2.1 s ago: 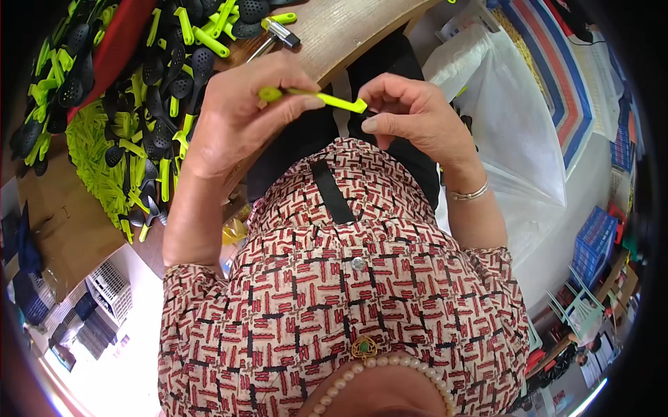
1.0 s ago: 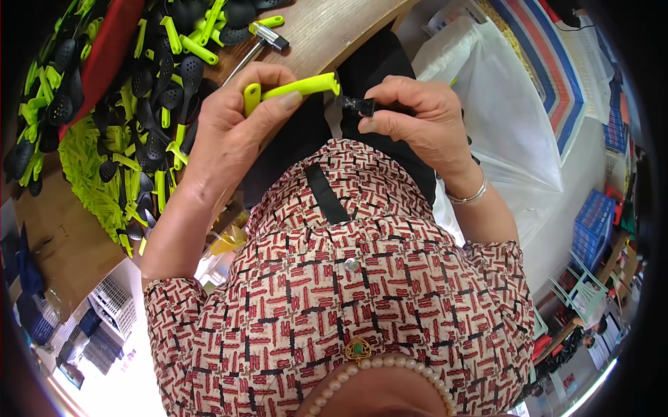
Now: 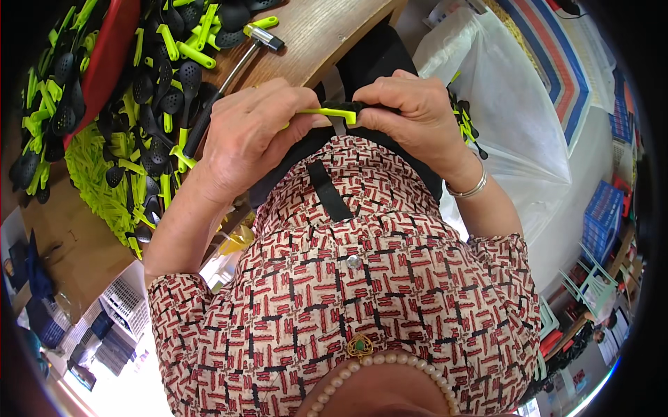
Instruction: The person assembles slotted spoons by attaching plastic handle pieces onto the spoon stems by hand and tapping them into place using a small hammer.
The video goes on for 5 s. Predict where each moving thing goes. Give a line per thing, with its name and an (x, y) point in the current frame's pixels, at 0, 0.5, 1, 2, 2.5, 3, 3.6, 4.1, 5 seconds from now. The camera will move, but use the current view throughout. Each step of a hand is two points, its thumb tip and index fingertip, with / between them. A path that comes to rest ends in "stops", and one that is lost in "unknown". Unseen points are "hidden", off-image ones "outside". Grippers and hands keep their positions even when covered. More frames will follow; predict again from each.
black slotted spoon: (357, 107) (362, 105) (360, 92) (376, 126) (376, 137) (383, 136) (382, 136) (384, 145) (387, 77)
green handle half with hook: (319, 112) (322, 108) (334, 82) (346, 58) (343, 69) (351, 63) (348, 65) hidden hidden
green handle cover: hidden hidden (300, 81) (330, 67) (333, 83) (333, 69) (346, 67) (349, 71) (356, 53)
left hand: (313, 120)/(314, 103) (318, 115)/(315, 96) (327, 83)/(309, 80) (312, 37)/(311, 18) (331, 63)/(315, 31) (320, 59)/(320, 39) (335, 57)/(338, 39) (340, 69)/(336, 45) (350, 60)/(337, 50)
right hand: (359, 117)/(357, 105) (359, 117)/(362, 104) (360, 100)/(381, 104) (359, 96)/(345, 83) (352, 105)/(343, 95) (359, 104)/(349, 91) (355, 107)/(344, 94) (352, 105)/(348, 102) (375, 68)/(384, 78)

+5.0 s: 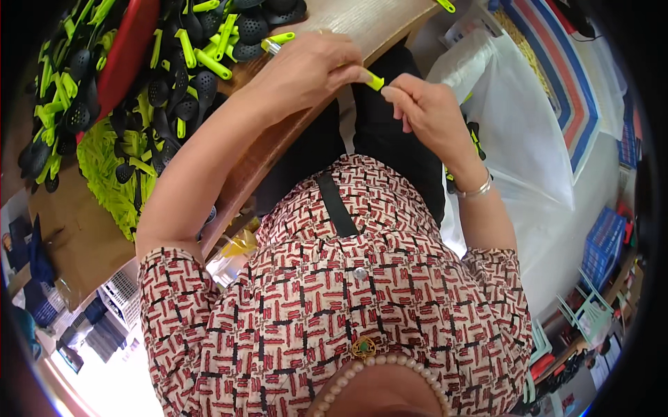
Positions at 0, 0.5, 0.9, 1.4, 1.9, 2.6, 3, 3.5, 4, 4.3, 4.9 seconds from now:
black slotted spoon: (397, 101) (399, 73) (402, 74) (399, 77) (402, 73) (412, 74) (416, 76) (425, 77) (415, 77) stops
green handle half with hook: hidden hidden hidden hidden (357, 37) (366, 34) (369, 35) (374, 36) (367, 38) (366, 42) hidden
green handle cover: (369, 78) (359, 35) (358, 36) (354, 35) (376, 16) stops
green handle cover: hidden hidden hidden hidden hidden hidden hidden hidden hidden (356, 32) (370, 47)
small hammer: (265, 50) (240, 97) (311, 70) (313, 51) (309, 57) (236, 112) (233, 124) stops
left hand: (362, 81)/(351, 70) (247, 102)/(235, 89) (308, 75)/(307, 70) (312, 68)/(309, 66) (304, 64)/(303, 56) (236, 113)/(233, 98) (306, 33)/(307, 27) (170, 97)/(166, 93) (229, 26)/(226, 21) (338, 34)/(346, 21) (361, 45)/(373, 35)
right hand: (386, 91)/(394, 101) (382, 53)/(385, 70) (382, 53)/(381, 66) (379, 54)/(379, 67) (381, 56)/(380, 67) (391, 52)/(395, 68) (392, 54)/(396, 68) (400, 53)/(403, 67) (392, 54)/(398, 68) (387, 52)/(392, 67) (387, 57)/(391, 74)

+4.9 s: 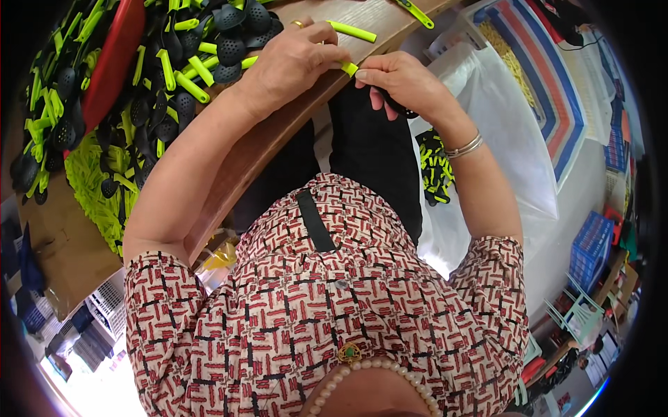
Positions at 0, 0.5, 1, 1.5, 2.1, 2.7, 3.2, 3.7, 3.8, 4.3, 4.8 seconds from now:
black slotted spoon: (384, 95) (379, 103) (384, 106) (389, 109) (382, 108) (385, 84) (383, 94) (376, 98) (376, 102) (376, 111) (365, 119)
green handle half with hook: hidden hidden hidden hidden (336, 78) (342, 62) (340, 69) (341, 76) (342, 80) (332, 80) (327, 64)
green handle cover: (343, 66) (345, 78) (333, 73) (343, 77) (339, 74) (341, 54) (342, 61) (341, 69) (344, 74) (336, 74) (323, 71)
left hand: (335, 64)/(346, 54) (328, 78)/(340, 71) (325, 70)/(334, 61) (334, 71)/(340, 65) (331, 67)/(331, 63) (322, 60)/(332, 50) (322, 73)/(333, 56) (324, 74)/(324, 63) (325, 75)/(321, 66) (316, 77)/(326, 52) (317, 69)/(317, 49)
right hand: (360, 75)/(364, 91) (354, 81)/(364, 101) (357, 84)/(364, 94) (354, 82)/(366, 106) (351, 80)/(364, 105) (364, 66)/(371, 87) (365, 73)/(369, 95) (364, 78)/(366, 103) (363, 82)/(367, 107) (360, 85)/(362, 111) (345, 92)/(344, 113)

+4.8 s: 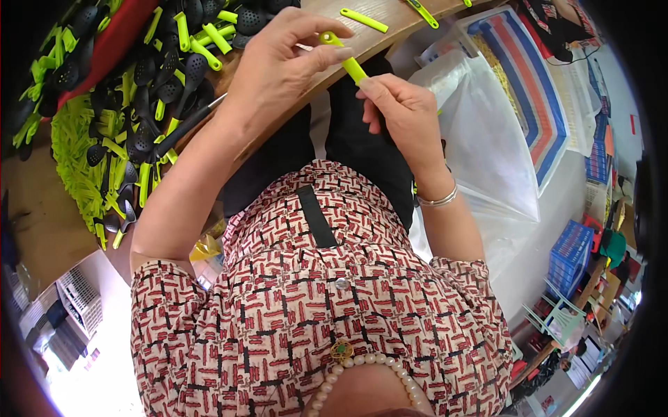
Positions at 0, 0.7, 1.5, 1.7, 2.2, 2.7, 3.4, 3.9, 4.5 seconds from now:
black slotted spoon: (380, 113) (363, 74) (366, 105) (360, 107) (356, 120) (356, 123) (362, 107) (361, 111) (363, 115)
green handle half with hook: (353, 52) (349, 29) (372, 26) (361, 34) (346, 45) (340, 48) (362, 34) (360, 35) (358, 45)
green handle cover: (345, 58) (319, 54) (327, 61) (323, 63) (324, 66) (324, 65) (334, 72) (337, 80) hidden
left hand: (342, 55)/(343, 34) (288, 40)/(293, 30) (319, 58)/(316, 25) (315, 59)/(312, 28) (313, 60)/(314, 32) (313, 57)/(315, 32) (325, 67)/(326, 36) (334, 77)/(335, 46) unknown
right hand: (364, 83)/(358, 103) (356, 71)/(350, 85) (357, 77)/(345, 84) (354, 84)/(336, 79) (348, 97)/(331, 89) (347, 102)/(330, 91) (355, 84)/(342, 82) (353, 88)/(341, 93) (353, 91)/(340, 95)

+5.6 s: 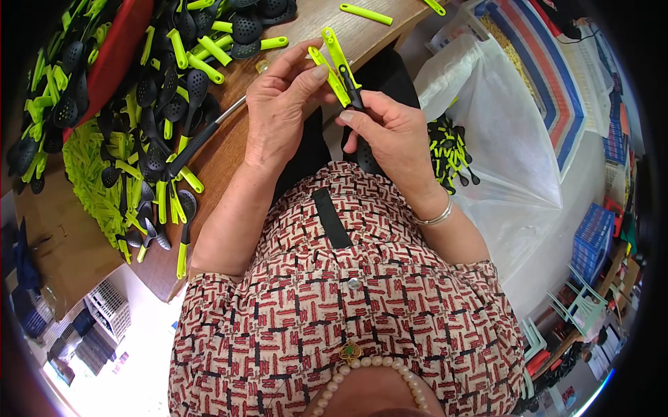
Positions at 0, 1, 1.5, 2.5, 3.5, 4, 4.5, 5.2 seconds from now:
black slotted spoon: (361, 117) (359, 116) (350, 109) (342, 120) (340, 123) (365, 95) (399, 82) (393, 76)
green handle half with hook: (338, 56) (332, 63) (328, 69) (318, 80) (316, 82) (342, 59) (359, 38) hidden
green handle cover: (330, 76) (324, 71) (322, 74) (315, 89) (313, 91) (333, 61) (354, 42) (342, 37)
small hammer: (217, 122) (217, 122) (217, 122) (217, 122) (217, 122) (217, 122) (234, 108) (294, 61)
left hand: (322, 69)/(320, 43) (319, 64)/(310, 40) (320, 71)/(306, 44) (314, 85)/(291, 48) (308, 84)/(287, 51) (333, 55)/(312, 35) (242, 104)/(236, 87) (311, 57)/(298, 64)
right hand: (344, 116)/(336, 104) (345, 121)/(345, 109) (344, 125)/(352, 115) (335, 134)/(344, 128) (334, 137)/(342, 122) (356, 86)/(356, 93) (376, 53)/(379, 71) (364, 49)/(369, 65)

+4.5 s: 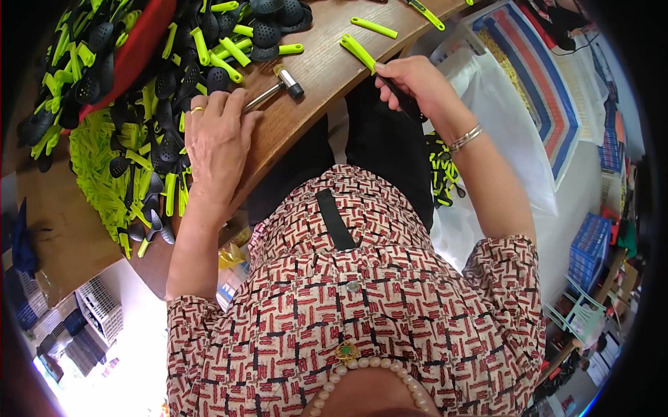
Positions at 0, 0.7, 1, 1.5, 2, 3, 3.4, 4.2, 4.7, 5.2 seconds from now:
black slotted spoon: (398, 93) (392, 88) (394, 85) (387, 82) (384, 86) (395, 85) (391, 82) (349, 113) (344, 88) (342, 105)
green handle half with hook: (361, 51) hidden hidden hidden hidden hidden hidden (326, 61) (359, 45) (364, 55)
green handle cover: (357, 55) (346, 50) (348, 51) (345, 48) (343, 50) (350, 49) (354, 41) (324, 63) (364, 46) (371, 54)
small hammer: (243, 108) (302, 68) (300, 71) (301, 76) (307, 76) (299, 67) (258, 78) (237, 88) stops
left hand: (250, 106)/(246, 89) (317, 65)/(305, 72) (306, 70)/(302, 76) (316, 71)/(306, 73) (314, 78)/(310, 78) (302, 70)/(303, 66) (262, 78)/(261, 74) (335, 78)/(334, 56) (352, 98)/(343, 62) (344, 101)/(355, 74)
right hand: (376, 66)/(379, 83) (366, 62)/(370, 77) (364, 59)/(370, 75) (364, 62)/(361, 72) (363, 64)/(359, 74) (368, 60)/(366, 71) (371, 54)/(367, 71) (343, 86)/(332, 99) (356, 67)/(349, 65) (364, 75)/(353, 79)

